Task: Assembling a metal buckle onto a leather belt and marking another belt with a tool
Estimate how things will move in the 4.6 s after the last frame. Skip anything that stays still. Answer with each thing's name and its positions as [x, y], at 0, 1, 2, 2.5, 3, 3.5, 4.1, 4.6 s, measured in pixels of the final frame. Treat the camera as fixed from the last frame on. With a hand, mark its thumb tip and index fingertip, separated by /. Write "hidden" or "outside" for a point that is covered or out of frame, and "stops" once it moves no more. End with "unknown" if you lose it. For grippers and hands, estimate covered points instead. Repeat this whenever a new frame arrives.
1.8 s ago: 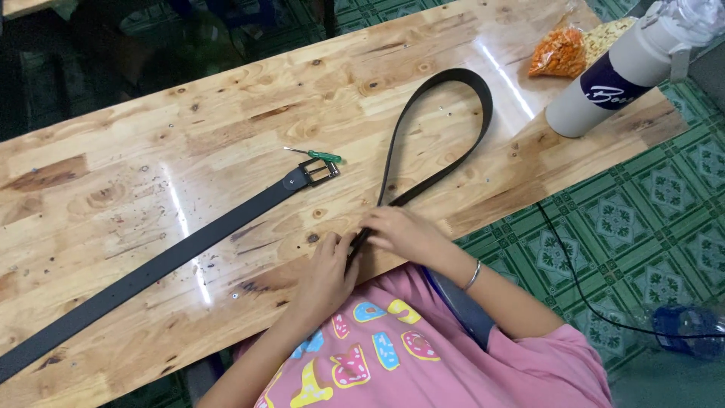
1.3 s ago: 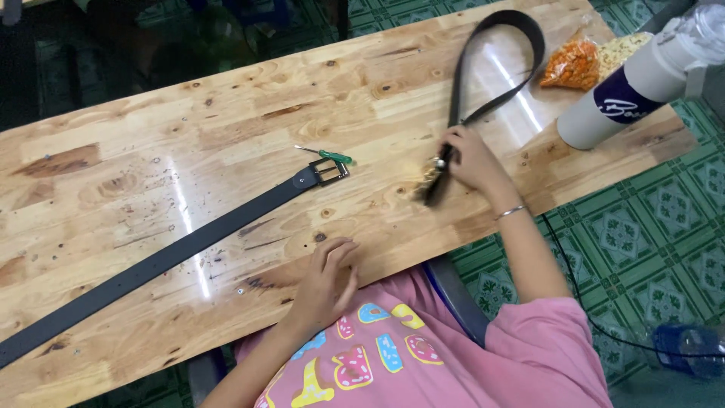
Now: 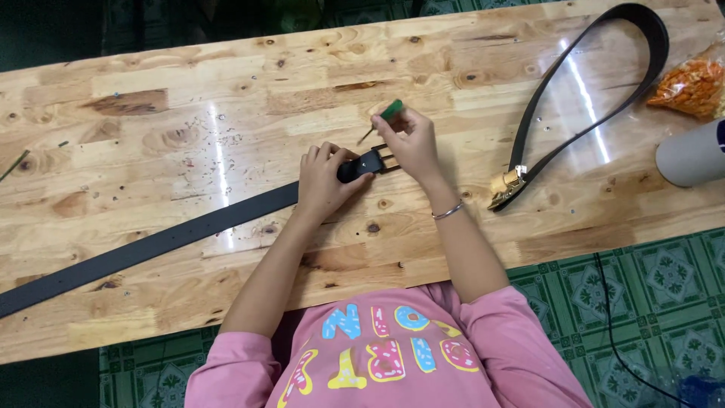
small green screwdriver: [382, 119] [371, 134] [367, 143] stops
right hand: [369, 119]/[373, 119] [362, 134]/[368, 137] [354, 133]/[362, 126] [350, 138]/[357, 133] [358, 128]/[359, 121] [369, 122]/[367, 110] [356, 131]/[359, 125] [360, 127]/[363, 116]

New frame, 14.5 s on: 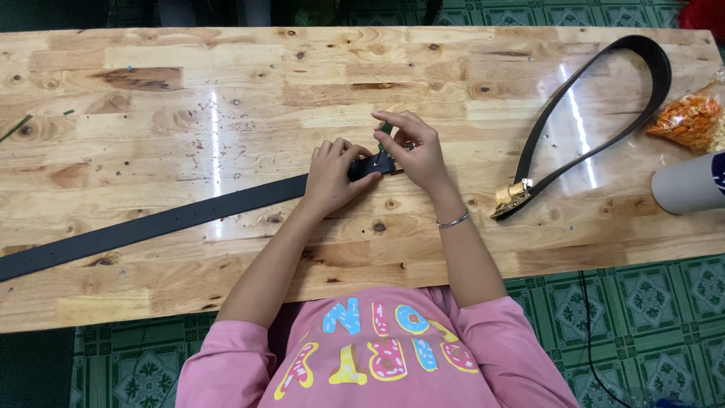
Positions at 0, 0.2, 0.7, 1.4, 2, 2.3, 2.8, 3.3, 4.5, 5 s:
small green screwdriver: [383, 138] [381, 140] [382, 138] [380, 139] [433, 119] [425, 121] [395, 135] [389, 139] [454, 125] [435, 125]
left hand: [376, 177]/[368, 157] [376, 177]/[368, 157] [375, 176]/[367, 157] [375, 177]/[363, 158] [376, 177]/[363, 158] [377, 178]/[364, 159] [376, 177]/[364, 158] [378, 178]/[364, 159] [376, 179]/[364, 160] [391, 192]/[390, 158]
right hand: [377, 133]/[375, 113] [380, 135]/[371, 113] [380, 131]/[372, 109] [379, 134]/[370, 113] [443, 106]/[441, 89] [434, 108]/[431, 94] [398, 122]/[394, 109] [390, 128]/[383, 114] [465, 101]/[461, 90] [438, 109]/[435, 95]

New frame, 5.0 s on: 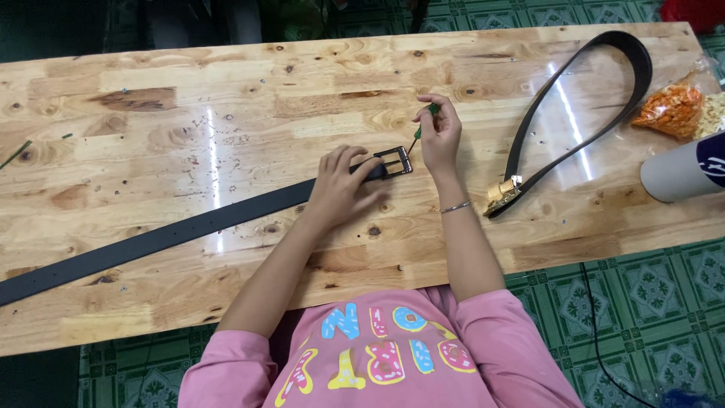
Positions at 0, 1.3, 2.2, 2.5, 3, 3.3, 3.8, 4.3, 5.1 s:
left hand: [383, 195]/[380, 161] [384, 188]/[381, 166] [381, 189]/[381, 165] [380, 189]/[382, 168] [378, 190]/[384, 166] [382, 186]/[392, 166] [382, 188]/[394, 171] stops
right hand: [424, 111]/[420, 98] [424, 106]/[427, 83] [418, 108]/[416, 91] [415, 108]/[413, 94] [415, 108]/[415, 96] [415, 109]/[416, 97] [421, 106]/[423, 93] stops

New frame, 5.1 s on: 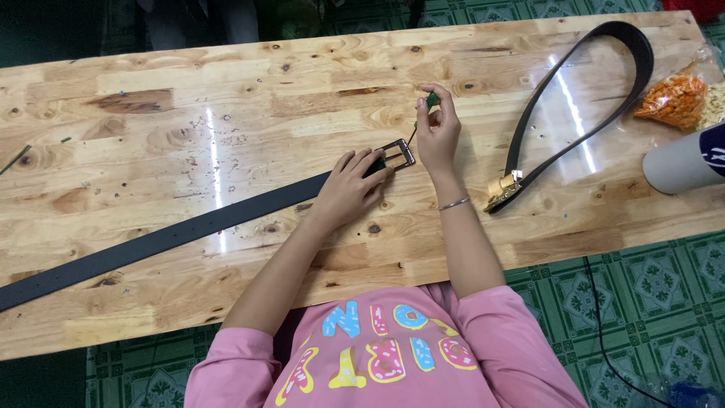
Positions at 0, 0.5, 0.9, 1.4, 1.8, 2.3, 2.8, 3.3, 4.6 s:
right hand: [423, 99]/[422, 87] [423, 102]/[424, 92] [426, 100]/[429, 93] [428, 100]/[431, 92] stops

